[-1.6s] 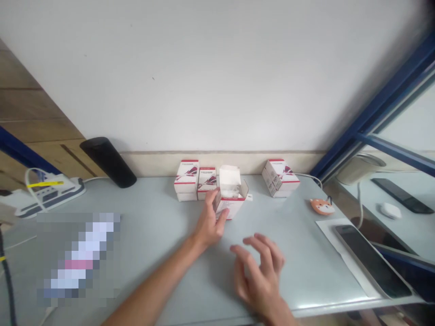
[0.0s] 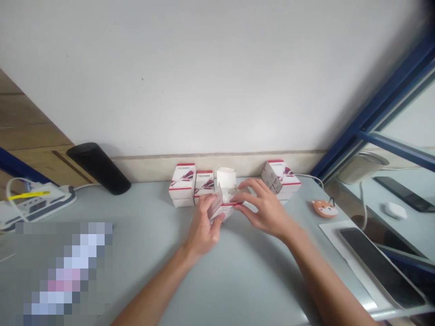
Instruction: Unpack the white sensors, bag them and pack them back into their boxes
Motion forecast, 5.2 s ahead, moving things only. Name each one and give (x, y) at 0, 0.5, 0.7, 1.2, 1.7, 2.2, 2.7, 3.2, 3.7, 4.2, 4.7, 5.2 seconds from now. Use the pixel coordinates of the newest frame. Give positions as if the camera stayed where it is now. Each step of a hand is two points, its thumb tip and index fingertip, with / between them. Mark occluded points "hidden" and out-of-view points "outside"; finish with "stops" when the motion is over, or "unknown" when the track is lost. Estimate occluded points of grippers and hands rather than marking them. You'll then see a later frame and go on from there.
red and white sensor box: (224, 199) (224, 198) (225, 200) (223, 199) (225, 201) (225, 201) (229, 201) (231, 202) (233, 203) (229, 203) (227, 205) (229, 201)
small white mounting bracket: (250, 203) (250, 203) (250, 203) (250, 203) (250, 203) (250, 203) hidden hidden hidden hidden (250, 198) (258, 177)
left hand: (220, 215)/(216, 198) (219, 214)/(215, 197) (219, 215)/(216, 198) (218, 214)/(215, 196) (220, 215)/(216, 197) (220, 214)/(218, 197) (220, 216)/(220, 199) (221, 217)/(225, 202) (224, 219)/(232, 208) (224, 220)/(216, 206) (223, 217)/(225, 208) (220, 217)/(228, 211)
right hand: (238, 205)/(234, 201) (237, 205)/(233, 202) (238, 207)/(236, 205) (239, 206)/(231, 201) (239, 208)/(229, 206) (238, 207)/(237, 202) (243, 199)/(238, 196) (243, 201)/(238, 190) (245, 201)/(242, 194) (242, 198)/(242, 190) (252, 185)/(248, 184) (262, 187)/(265, 177)

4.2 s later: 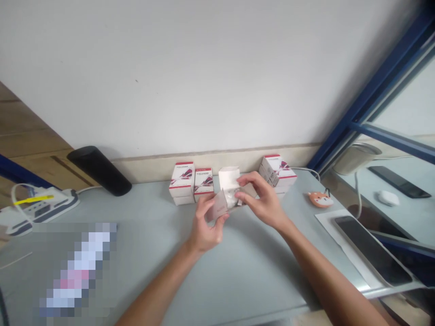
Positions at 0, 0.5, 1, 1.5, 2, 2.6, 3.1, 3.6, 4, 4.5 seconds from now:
red and white sensor box: (228, 198) (226, 200) (227, 197) (228, 197) (226, 199) (223, 200) (222, 206) (219, 210) (220, 208) (223, 202)
small white mounting bracket: hidden (247, 193) (254, 172) (226, 198) (222, 198) (221, 193) hidden hidden hidden hidden
left hand: (224, 215)/(215, 201) (222, 212)/(224, 203) (219, 212)/(227, 206) (220, 214)/(228, 209) (219, 213)/(227, 204) (218, 209)/(207, 187) (216, 207)/(215, 193) (217, 209)/(211, 191) (217, 209)/(208, 191) (214, 205)/(216, 197)
right hand: (239, 193)/(239, 185) (250, 180)/(245, 179) (258, 181)/(260, 172) (234, 200)/(233, 203) (231, 201)/(227, 202) (234, 194)/(237, 179) (230, 197)/(234, 185) (231, 200)/(226, 193) (231, 199)/(226, 193) (232, 199)/(230, 200)

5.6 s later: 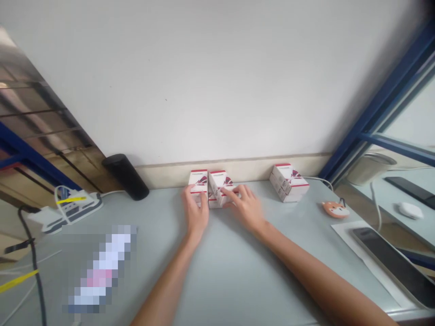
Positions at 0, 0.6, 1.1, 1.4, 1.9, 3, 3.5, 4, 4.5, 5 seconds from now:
red and white sensor box: (290, 177) (286, 172) (261, 180) (236, 202) (255, 205) (241, 210) (240, 205) (244, 203) (244, 204) (238, 205)
small white mounting bracket: hidden hidden hidden hidden hidden (247, 209) (246, 204) (268, 189) (285, 178) (285, 178)
left hand: (202, 193)/(195, 186) (209, 202)/(212, 194) (237, 214)/(235, 198) (236, 209)/(221, 191) (236, 217)/(246, 204) (242, 219)/(242, 213) (235, 213)/(243, 211) stops
right hand: (226, 201)/(222, 189) (275, 179)/(276, 166) (266, 186)/(265, 178) (251, 200)/(240, 201) (268, 186)/(258, 194) (258, 197)/(252, 192) (255, 201)/(246, 196) unknown

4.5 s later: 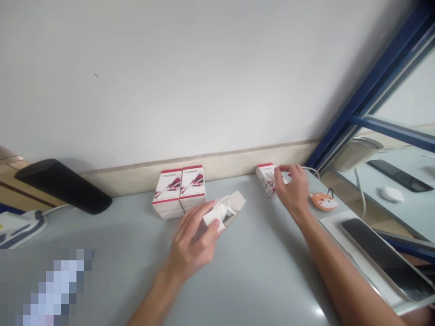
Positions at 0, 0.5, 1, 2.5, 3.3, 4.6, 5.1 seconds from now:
red and white sensor box: (223, 214) (215, 216) (211, 213) (209, 213) (210, 214) (217, 219) (225, 230)
small packet of screws: (229, 214) (227, 213) (241, 191) (282, 175) (281, 178) (279, 182) (279, 182)
left hand: (214, 226)/(220, 226) (215, 225)/(219, 225) (210, 221)/(209, 218) (208, 222)/(206, 217) (208, 222)/(206, 216) (215, 227)/(220, 226) (221, 230)/(232, 230)
right hand: (276, 172)/(276, 174) (240, 216)/(229, 217) (253, 192)/(242, 193) (287, 179)/(282, 171) (284, 179)/(285, 183) (237, 203)/(232, 203) (227, 205)/(227, 206)

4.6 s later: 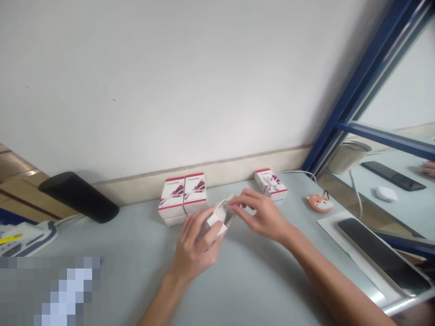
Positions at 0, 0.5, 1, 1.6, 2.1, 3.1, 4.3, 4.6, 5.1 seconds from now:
red and white sensor box: (218, 219) (223, 227) (226, 218) (233, 207) (237, 208) stops
white motion sensor: hidden hidden (233, 206) (270, 183) (259, 192) (230, 234) (234, 233) (233, 236) (239, 238)
clear plastic bag: hidden hidden (235, 203) (266, 186) (251, 199) (253, 187) hidden hidden hidden
left hand: (217, 230)/(222, 227) (223, 233)/(233, 231) (225, 226)/(226, 210) (223, 224)/(235, 213) (235, 230)/(230, 209) (227, 229)/(238, 224) (224, 226)/(236, 220) (225, 226)/(238, 224) (231, 227)/(248, 234)
right hand: (236, 206)/(233, 206) (228, 209)/(228, 210) (237, 197)/(237, 201) (291, 165)/(288, 171) (275, 175)/(274, 181) (268, 176)/(263, 170) (281, 169)/(274, 178) (299, 161)/(288, 169) (322, 155)/(308, 166)

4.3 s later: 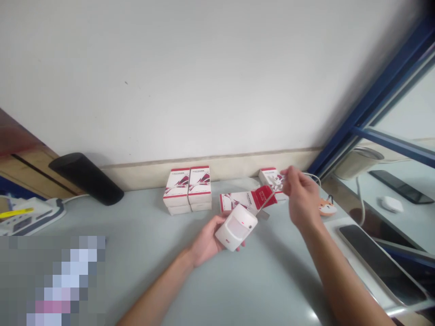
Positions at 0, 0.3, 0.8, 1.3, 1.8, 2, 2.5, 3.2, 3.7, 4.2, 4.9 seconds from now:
white motion sensor: (236, 227) (235, 230) (240, 233) (240, 236) (240, 237) (240, 238) (231, 225) (220, 224) (217, 213) (216, 214) (214, 216)
left hand: (226, 219)/(238, 215) (227, 219)/(240, 219) (233, 221)/(249, 229) (235, 225)/(251, 233) (233, 225)/(249, 229) (231, 226)/(247, 224) (221, 218)/(234, 215) (210, 219)/(226, 211) (207, 213)/(224, 206) (206, 212)/(222, 207) (205, 213)/(220, 208)
right hand: (291, 168)/(281, 177) (310, 162)/(295, 170) (334, 159)/(317, 168) (329, 160)/(314, 170) (317, 163)/(306, 172) (312, 163)/(302, 173) (269, 181)/(264, 193) (239, 204)/(232, 212) (248, 194)/(242, 186) (252, 193)/(248, 190) (262, 184)/(255, 177)

